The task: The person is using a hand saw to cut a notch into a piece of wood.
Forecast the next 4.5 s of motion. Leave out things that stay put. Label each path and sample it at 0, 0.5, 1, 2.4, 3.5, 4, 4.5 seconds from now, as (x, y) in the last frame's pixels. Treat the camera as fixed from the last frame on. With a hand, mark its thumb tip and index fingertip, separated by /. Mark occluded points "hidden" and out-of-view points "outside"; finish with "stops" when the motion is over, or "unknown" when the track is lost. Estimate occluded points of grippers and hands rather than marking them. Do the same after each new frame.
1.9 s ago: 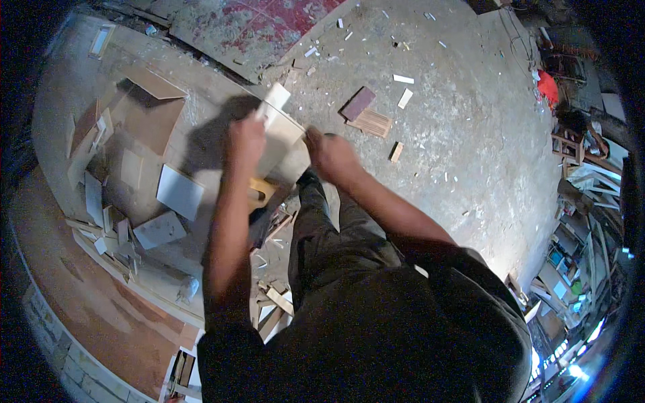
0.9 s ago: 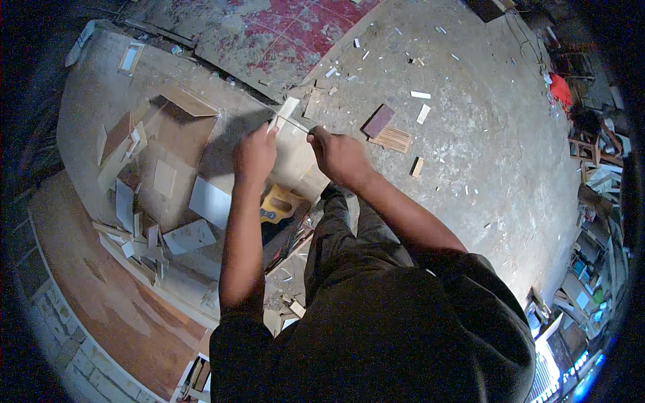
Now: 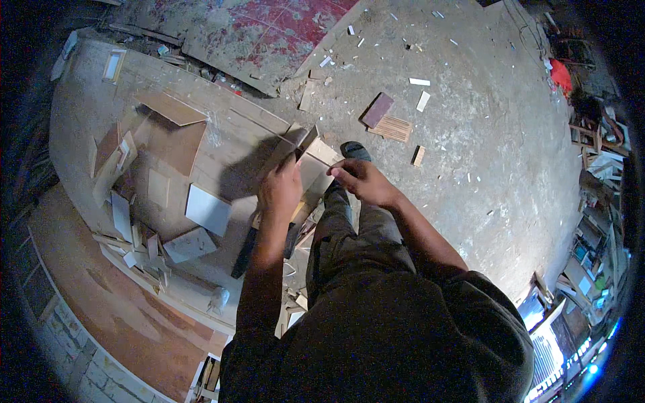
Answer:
pale rectangular plywood board: (298, 151) (294, 146) (297, 148) (285, 203) (251, 258) (275, 139) (266, 131)
thin hacksaw blade: (284, 140) (279, 132) (277, 126) (259, 160) (197, 204) (268, 126) (263, 120)
left hand: (298, 164)/(293, 163) (293, 154)/(287, 160) (295, 156)/(288, 160) (280, 186)/(273, 181) (245, 243)/(234, 231) (276, 151)/(274, 150) (264, 138)/(263, 137)
right hand: (334, 170)/(333, 176) (324, 158)/(327, 165) (316, 160)/(321, 160) (314, 188)/(316, 176) (294, 250)/(285, 225) (307, 151)/(307, 141) (295, 140)/(295, 131)

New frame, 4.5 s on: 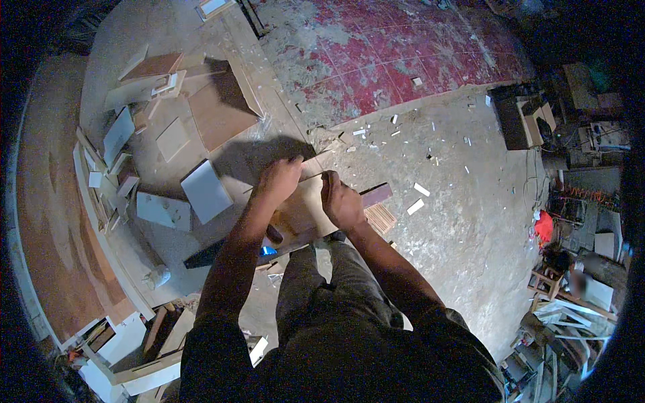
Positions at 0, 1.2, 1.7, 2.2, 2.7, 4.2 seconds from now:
thin hacksaw blade: (311, 152) (315, 155) (321, 165) (312, 148) (319, 158) (315, 155)
right hand: (325, 184)/(329, 177) (332, 194)/(337, 189) (334, 203)/(338, 197) (327, 182)/(331, 179) (332, 192)/(337, 187) (325, 186)/(330, 183)

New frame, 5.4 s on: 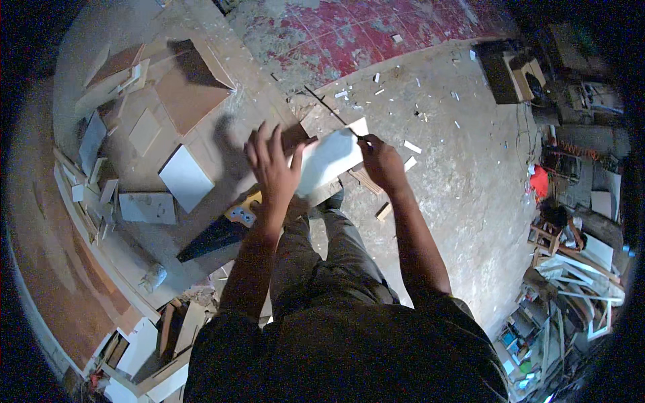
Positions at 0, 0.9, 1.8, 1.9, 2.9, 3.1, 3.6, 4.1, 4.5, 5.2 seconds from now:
pale rectangular plywood board: (328, 159) (370, 136) (319, 164) (316, 165) (314, 166) (315, 165) (314, 164) (306, 158) stops
thin hacksaw blade: (332, 112) (391, 93) (331, 116) (328, 116) (316, 128) (315, 126) (313, 125) (306, 117) (313, 124) (314, 129)
square brown plywood piece: (316, 190) (297, 163) (219, 212) (218, 213) (208, 217) stops
left hand: (302, 146)/(282, 125) (315, 167)/(300, 131) (236, 219)/(205, 193) (236, 219)/(205, 192) (307, 135)/(299, 120) (306, 135)/(297, 121) (309, 133)/(306, 131) (308, 136)/(295, 121) (301, 136)/(294, 122) (301, 132)/(294, 132)
right hand: (363, 144)/(365, 142) (421, 134)/(413, 137) (364, 144)/(365, 146) (362, 144)/(364, 147) (334, 151)/(341, 153) (334, 154)/(340, 156) (333, 151)/(341, 154) (325, 142)/(333, 145) (328, 150)/(335, 150) (338, 159)/(343, 160)

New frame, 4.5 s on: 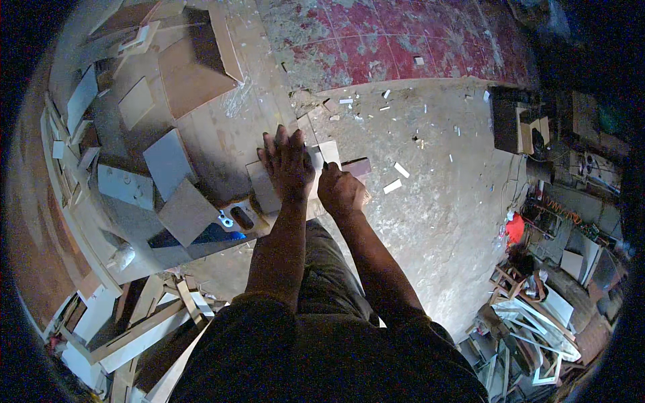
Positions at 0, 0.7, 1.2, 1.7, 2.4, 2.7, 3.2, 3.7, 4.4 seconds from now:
left hand: (301, 149)/(298, 133) (303, 146)/(295, 144) (314, 165)/(302, 146) (306, 163)/(302, 142) (308, 163)/(307, 143) (308, 163)/(307, 143) (305, 161)/(304, 141) (306, 159)/(303, 140) (296, 138)/(286, 128)
right hand: (325, 171)/(332, 172) (333, 185)/(338, 186) (335, 178)/(335, 174) (332, 183)/(329, 165) stops

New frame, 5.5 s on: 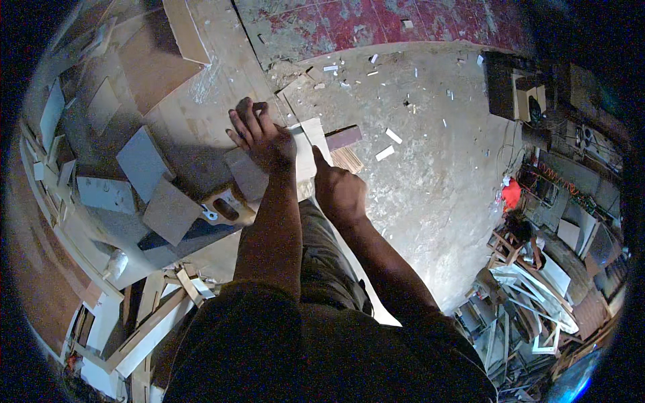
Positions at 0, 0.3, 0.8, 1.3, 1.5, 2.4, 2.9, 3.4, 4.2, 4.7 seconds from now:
thin hacksaw blade: (298, 121) (295, 116) (295, 105) (295, 122) (298, 114) (296, 115) (305, 112) (301, 130) stops
right hand: (321, 172)/(316, 147) (318, 171)/(315, 141) (315, 168)/(313, 135) (316, 181)/(315, 146) (318, 178)/(317, 143) (318, 176)/(315, 144) (320, 179)/(319, 146) (322, 189)/(319, 156) (324, 194)/(321, 161) (323, 194)/(321, 162)

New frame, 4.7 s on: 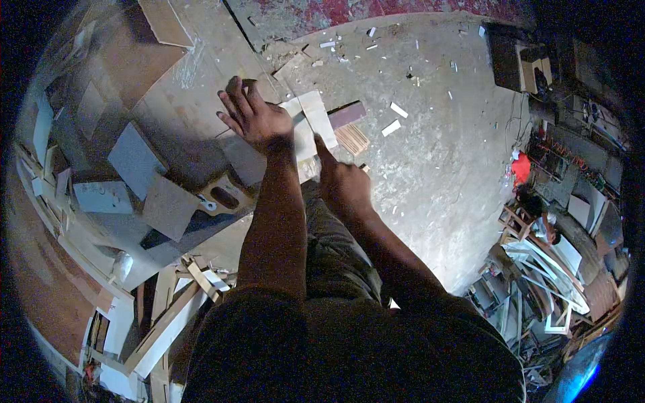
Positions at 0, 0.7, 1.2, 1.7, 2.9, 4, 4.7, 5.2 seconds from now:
pale rectangular plywood board: (280, 138) (281, 137) (279, 139) (281, 139) (294, 130) stops
thin hacksaw blade: (301, 109) (304, 110) (306, 122) (311, 122) (322, 113) (315, 100) (351, 154) (336, 144)
left hand: (266, 104)/(256, 82) (267, 102)/(258, 80) (261, 104)/(252, 81) (262, 100)/(255, 80) (290, 107)/(283, 97) (287, 107)/(286, 101) stops
right hand: (328, 172)/(323, 138) (331, 171)/(326, 138) (332, 180)/(325, 147) (339, 185)/(335, 159) (352, 171)/(348, 151) (341, 152)/(334, 130) (383, 207)/(380, 184) (357, 200)/(359, 180)

